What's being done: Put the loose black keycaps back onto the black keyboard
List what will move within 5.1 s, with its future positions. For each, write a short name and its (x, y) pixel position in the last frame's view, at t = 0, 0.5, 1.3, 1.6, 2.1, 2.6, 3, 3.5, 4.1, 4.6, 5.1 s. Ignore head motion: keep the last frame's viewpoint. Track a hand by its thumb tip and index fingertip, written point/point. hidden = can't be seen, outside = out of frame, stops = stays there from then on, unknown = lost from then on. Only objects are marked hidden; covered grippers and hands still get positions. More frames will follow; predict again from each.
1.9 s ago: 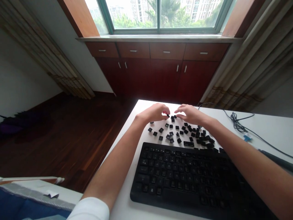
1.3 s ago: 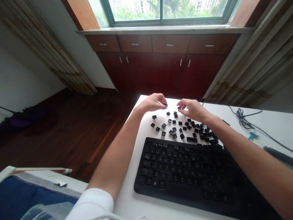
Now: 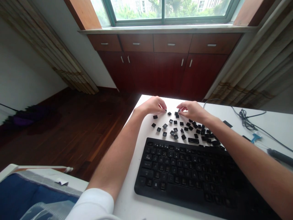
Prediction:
black keycap: (165, 111) (167, 111) (146, 145) (145, 147) (145, 146) (146, 145) (145, 147) hidden hidden hidden hidden
left hand: (166, 112)/(167, 110) (166, 112)/(168, 109) (142, 155)/(149, 151) (141, 161)/(149, 152) (140, 161)/(147, 153) (141, 162)/(147, 152) (140, 161)/(146, 153) (141, 159)/(140, 164) (150, 141)/(151, 135) (173, 112)/(172, 110) (173, 111)/(171, 108)
right hand: (179, 113)/(176, 109) (168, 116)/(166, 112) (152, 148)/(147, 150) (151, 149)/(148, 152) (152, 146)/(148, 146) (151, 147)/(147, 149) (145, 125)/(148, 130) (135, 130)/(139, 131) (179, 119)/(180, 119) (181, 112)/(174, 110) (180, 112)/(178, 113)

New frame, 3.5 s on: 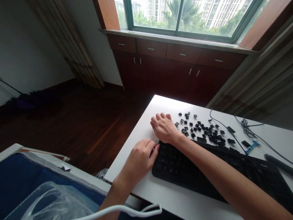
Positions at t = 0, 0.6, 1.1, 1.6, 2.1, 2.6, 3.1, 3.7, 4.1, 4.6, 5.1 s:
black keycap: hidden hidden hidden (191, 113) (214, 126) (218, 124) (215, 126) (214, 127) (214, 127) (202, 142) (205, 143)
left hand: (157, 147)/(155, 152) (170, 131)/(170, 127) (186, 112)/(184, 110) (188, 111)/(185, 108) (207, 121)/(204, 120) (222, 125)/(216, 124) (215, 128)/(215, 126) (219, 129)/(215, 127) (216, 129)/(214, 127) (199, 137)/(200, 140) (198, 139)/(200, 141)
right hand: (152, 122)/(154, 124) (192, 118)/(191, 118) (191, 114)/(185, 111) (190, 113)/(188, 114) (217, 130)/(212, 125) (219, 128)/(216, 124) (216, 131)/(215, 125) (215, 131)/(213, 128) (216, 132)/(213, 127) (212, 142)/(201, 145) (215, 141)/(204, 145)

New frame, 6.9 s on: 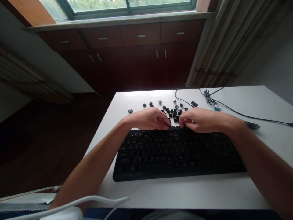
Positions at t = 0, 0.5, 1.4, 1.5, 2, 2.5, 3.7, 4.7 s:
black keycap: (179, 127) (171, 121) (180, 129) (180, 129) (179, 130) (181, 131) hidden hidden
left hand: (168, 129)/(171, 127) (169, 126)/(172, 120) (175, 137)/(176, 130) (174, 137)/(176, 130) (173, 135)/(174, 130) (176, 133)/(182, 130) (162, 108)/(165, 108) (160, 113)/(166, 113)
right hand: (187, 125)/(182, 129) (174, 124)/(172, 121) (188, 132)/(184, 130) (187, 132)/(184, 130) (188, 135)/(185, 132) (188, 134)/(185, 131) (174, 113)/(175, 116) (165, 108)/(168, 108)

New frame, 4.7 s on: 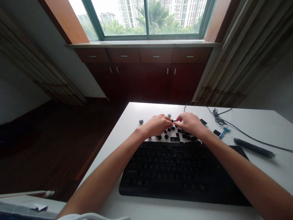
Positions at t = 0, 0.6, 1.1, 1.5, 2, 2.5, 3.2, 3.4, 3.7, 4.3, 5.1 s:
black keycap: (173, 122) (176, 118) (181, 119) (177, 119) (169, 125) (152, 145) (151, 147) stops
left hand: (170, 126)/(175, 127) (170, 125)/(174, 122) (181, 123)/(182, 118) (180, 124)/(179, 119) (170, 125)/(169, 124) (146, 145)/(147, 141) (144, 147)/(148, 140) (144, 148)/(149, 141) (146, 149)/(149, 142) (147, 148)/(148, 142) (144, 149)/(148, 142)
right hand: (174, 122)/(177, 122) (175, 119)/(175, 119) (184, 116)/(179, 113) (180, 119)/(176, 119) (171, 129)/(167, 123) (157, 147)/(157, 145) (153, 149)/(155, 146) stops

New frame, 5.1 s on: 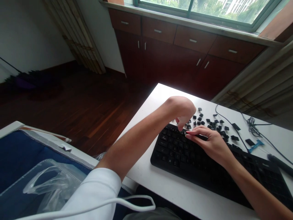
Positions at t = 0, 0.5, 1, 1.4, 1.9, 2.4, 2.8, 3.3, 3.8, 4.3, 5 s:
left hand: (181, 131)/(183, 127) (178, 132)/(181, 128) (174, 116)/(172, 110) (175, 117)/(173, 112) (195, 112)/(194, 111) (201, 119)/(201, 117) (201, 120)/(201, 119) (201, 121)/(202, 121) (201, 121)/(202, 120) (200, 118)/(203, 118) (199, 117)/(201, 118)
right hand: (188, 136)/(187, 135) (190, 135)/(187, 134) (179, 112)/(178, 115) (179, 115)/(177, 117) (228, 124)/(225, 124) (225, 126)/(225, 127) (216, 124)/(210, 120) (206, 125)/(202, 124) (212, 125)/(208, 121) (214, 123)/(210, 121) (214, 125)/(211, 123)

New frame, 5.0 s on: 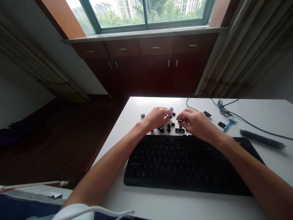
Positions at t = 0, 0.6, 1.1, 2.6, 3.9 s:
black keycap: (169, 117) (167, 123) (173, 120) hidden hidden
left hand: (170, 118)/(173, 118) (168, 127)/(171, 127) (171, 122)/(173, 122) (153, 170)/(158, 165) (150, 171)/(158, 168)
right hand: (181, 123)/(177, 121) (179, 124)/(176, 123) (179, 122)/(176, 121) (249, 165)/(245, 157) (242, 163)/(240, 164)

